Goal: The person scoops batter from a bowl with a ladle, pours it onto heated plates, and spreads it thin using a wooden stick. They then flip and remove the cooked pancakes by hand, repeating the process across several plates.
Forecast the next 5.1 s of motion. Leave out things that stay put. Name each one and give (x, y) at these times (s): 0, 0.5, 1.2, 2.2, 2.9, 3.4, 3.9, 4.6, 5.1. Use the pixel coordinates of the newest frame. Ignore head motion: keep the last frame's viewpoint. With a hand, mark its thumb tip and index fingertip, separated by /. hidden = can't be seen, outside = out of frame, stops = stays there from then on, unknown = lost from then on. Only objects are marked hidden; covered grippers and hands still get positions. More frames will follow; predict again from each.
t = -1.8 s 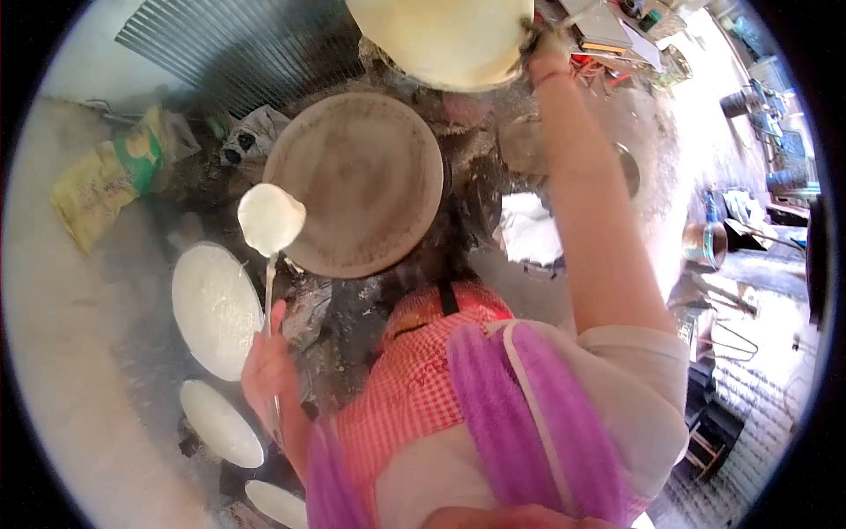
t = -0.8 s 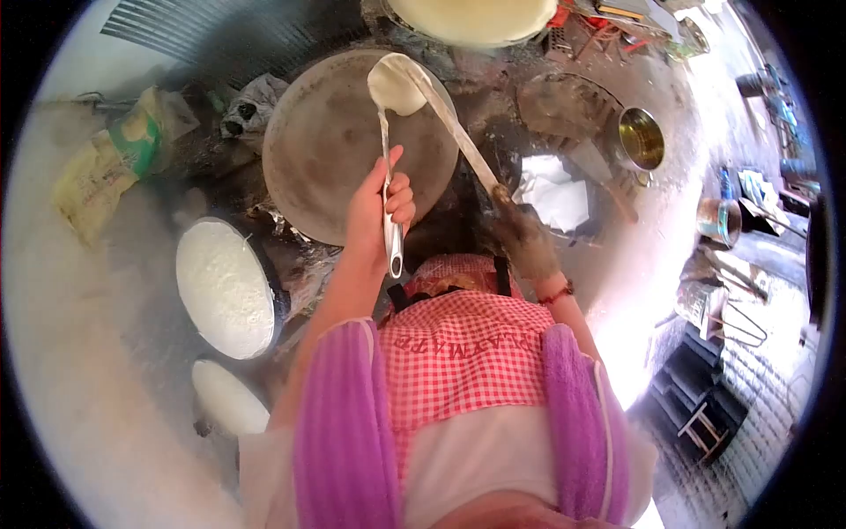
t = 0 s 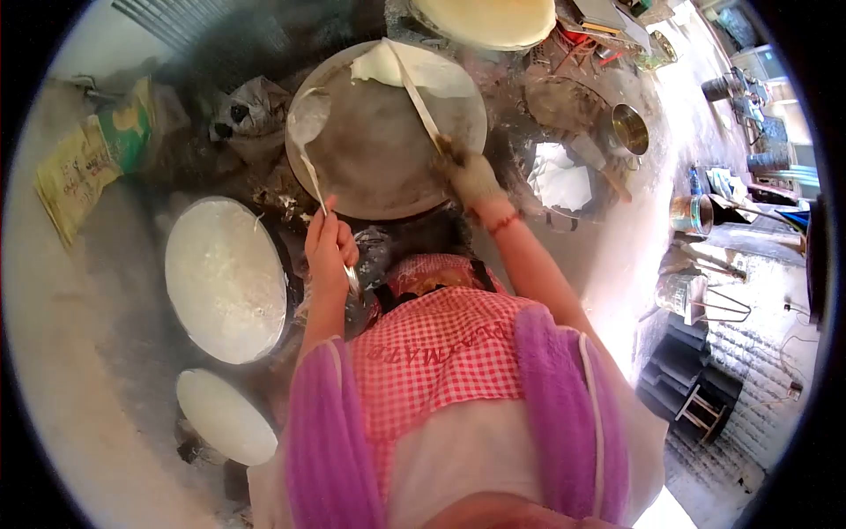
metal ladle: (305, 156) (208, 241) (211, 311) (206, 323) (285, 210) (379, 234) (223, 308) (227, 369) (293, 369)
flat wooden spreading stick: (418, 102) (448, 104) (402, 102) (383, 79) (425, 99) (449, 200) (328, 195) (443, 170) (464, 105)
left hand: (326, 218)/(326, 200) (269, 295)/(265, 276) (311, 316)/(292, 299) (293, 330)/(277, 317) (322, 283)/(298, 262) (388, 322)/(372, 295) (289, 356)/(288, 330) (279, 392)/(277, 370) (349, 378)/(341, 353)
right hand: (448, 165)/(451, 142) (455, 145)/(455, 131) (452, 140)/(442, 124) (447, 93)/(429, 81) (472, 127)/(461, 112) (509, 237)/(501, 217) (356, 249)/(357, 245) (477, 212)/(489, 208) (493, 139)/(492, 148)

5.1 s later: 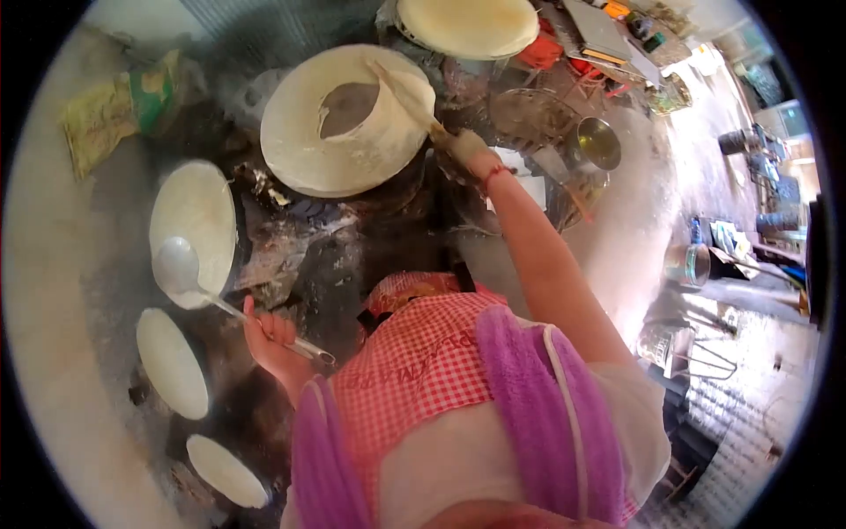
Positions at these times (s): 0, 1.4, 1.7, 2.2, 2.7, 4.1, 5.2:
metal ladle: (202, 294) (216, 231) (294, 207) (308, 175) (256, 373) outside outside
flat wooden spreading stick: (412, 103) (361, 141) (451, 152) (408, 135) (375, 171) (167, 454) hidden
thin round pancake: (226, 471) (226, 471) (226, 471) (226, 471) (226, 471) (226, 471) outside
left hand: (245, 316)/(247, 296) (248, 270)/(250, 257) (312, 227)/(321, 223) (307, 229)/(325, 200) (285, 398)/(287, 380) outside outside
right hand: (434, 135)/(440, 147) (399, 185)/(400, 162) (456, 201)/(451, 185) (440, 164)/(430, 149) (412, 208)/(399, 186) (178, 457)/(175, 452) (180, 522)/(180, 527)

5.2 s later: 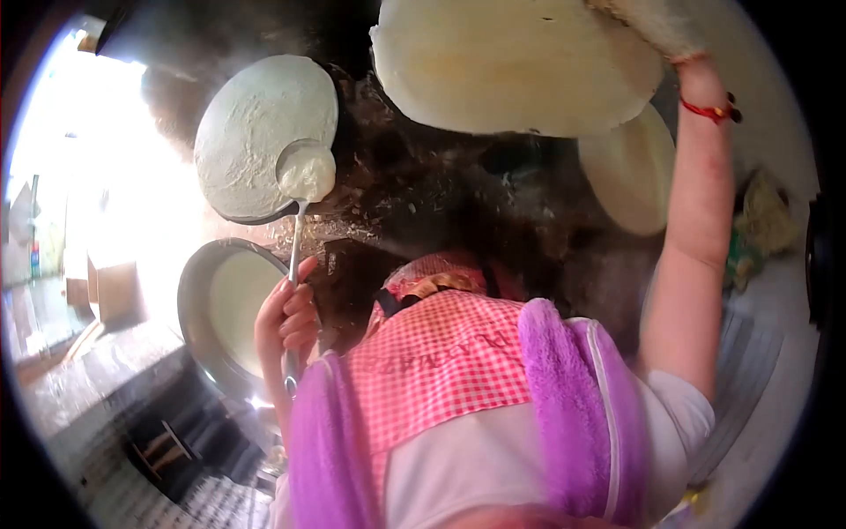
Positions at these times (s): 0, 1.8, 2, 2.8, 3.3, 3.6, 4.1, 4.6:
metal ladle: (301, 212) (649, 446) (645, 458) (642, 467) (642, 393) (460, 282) (238, 186) (240, 94)
flat wooden spreading stick: hidden (622, 464) (638, 479) (624, 477) (600, 425) (423, 346) (235, 268) (212, 192)
thin round pancake: (513, 63) (608, 490) (616, 485) stops
brown greasy wiping rag: (554, 495) (554, 495) (554, 495) (549, 492) (603, 491) (617, 351) (502, 102) (538, 58)
left hand: (284, 283)/(312, 260) (645, 458)/(637, 457) (642, 467)/(633, 467) (649, 460)/(643, 472) (611, 405)/(616, 418) (398, 324)/(429, 331) (206, 247)/(228, 238) (186, 153)/(208, 148)
right hand: outside (586, 490)/(594, 489) (598, 495)/(606, 493) (542, 489)/(545, 489) (598, 473)/(605, 471) (608, 346)/(619, 327) (477, 117)/(492, 100) (524, 63)/(541, 53)

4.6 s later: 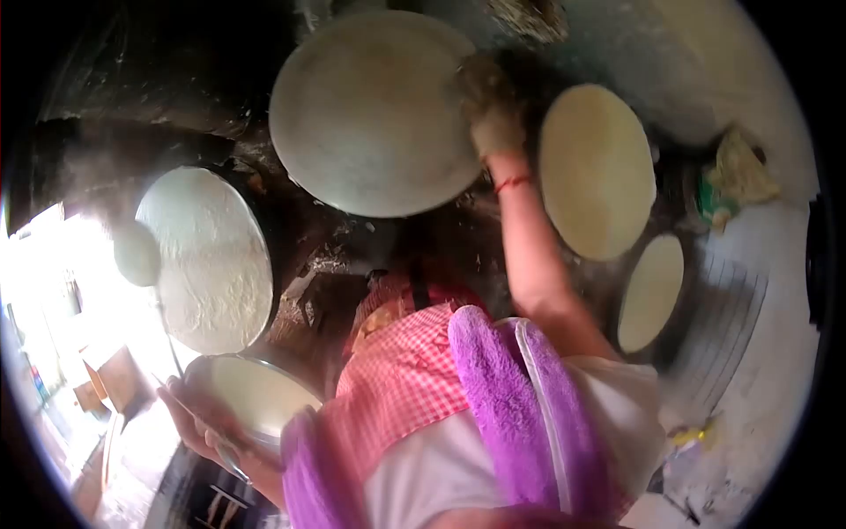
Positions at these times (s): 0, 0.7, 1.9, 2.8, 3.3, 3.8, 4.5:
metal ladle: (157, 298) (173, 375) (190, 363) (201, 383) (386, 387) (584, 411) (581, 415)
flat wooden spreading stick: (205, 423) (220, 443) (224, 442) (252, 454) (347, 448) (559, 442) (554, 433)
brown greasy wiping rag: (484, 82) (388, 244) (496, 113) (398, 278) (539, 375) (575, 467) (592, 503)
left hand: (159, 398)/(171, 381) (188, 440)/(195, 420) (193, 427)/(207, 429) (211, 440)/(228, 436) (331, 441)/(359, 448) (564, 433)/(571, 442) (556, 430)/(561, 428)
right hand: (467, 94)/(486, 71) (420, 257)/(409, 240) (476, 119)/(480, 93) (402, 259)/(386, 261) (531, 348)/(530, 332) (569, 471)/(577, 473) (558, 460)/(569, 452)

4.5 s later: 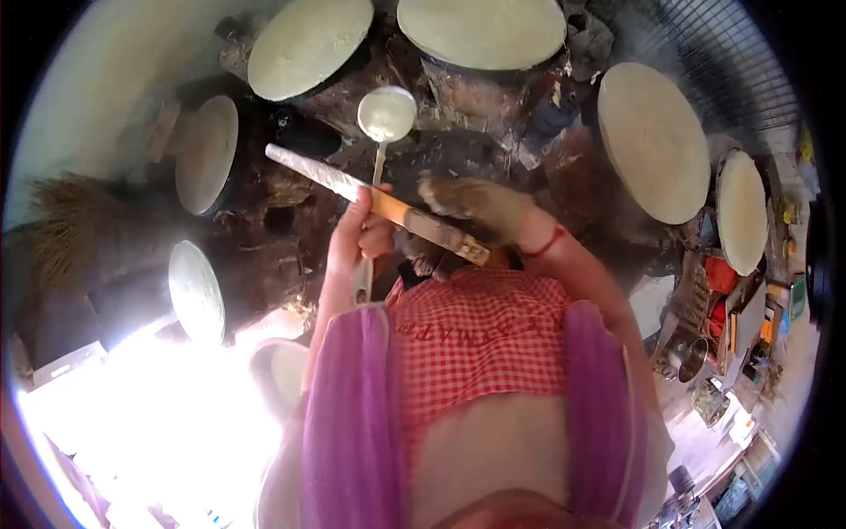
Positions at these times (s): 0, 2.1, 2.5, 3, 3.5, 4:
metal ladle: (381, 151) (325, 205) (315, 207) (280, 290) (296, 454) (332, 397)
flat wooden spreading stick: (379, 202) (559, 30) (557, 22) (484, 105) (286, 371) (311, 394)
left hand: (353, 193)/(384, 188) (309, 255)/(333, 233) (303, 254)/(325, 232) (293, 324)/(295, 300) (323, 449)/(319, 441) (344, 398)/(353, 397)
right hand: (445, 239)/(418, 205) (547, 67)/(550, 59) (559, 61)/(563, 51) (504, 147)/(500, 129) (290, 361)/(294, 352) (305, 385)/(307, 374)

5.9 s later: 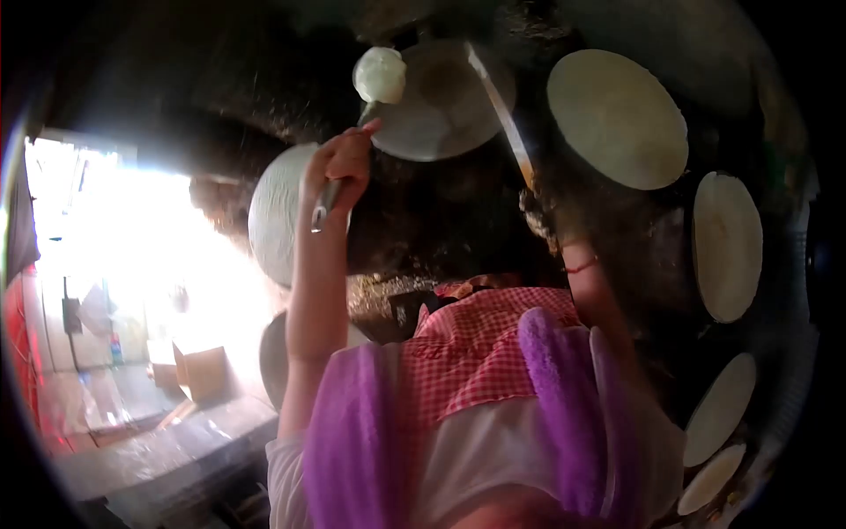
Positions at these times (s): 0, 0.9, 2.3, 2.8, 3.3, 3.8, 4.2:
metal ladle: (370, 108) hidden (283, 148) (243, 182) (247, 174) (282, 145) (352, 118)
flat wooden spreading stick: (510, 130) (486, 75) (438, 85) (478, 79) (490, 59) (459, 78) (463, 85)
left hand: (350, 133)/(376, 121) (351, 113)/(360, 112) (337, 183)/(335, 173) (311, 206)/(304, 197) (304, 198)/(302, 191) (319, 179)/(318, 174) (361, 173)/(350, 152)
right hand: (551, 168)/(529, 188) (509, 113)/(498, 109) (470, 121)/(468, 119) (508, 94)/(507, 99) (512, 66)/(502, 60) (482, 80)/(474, 73) (491, 95)/(484, 86)

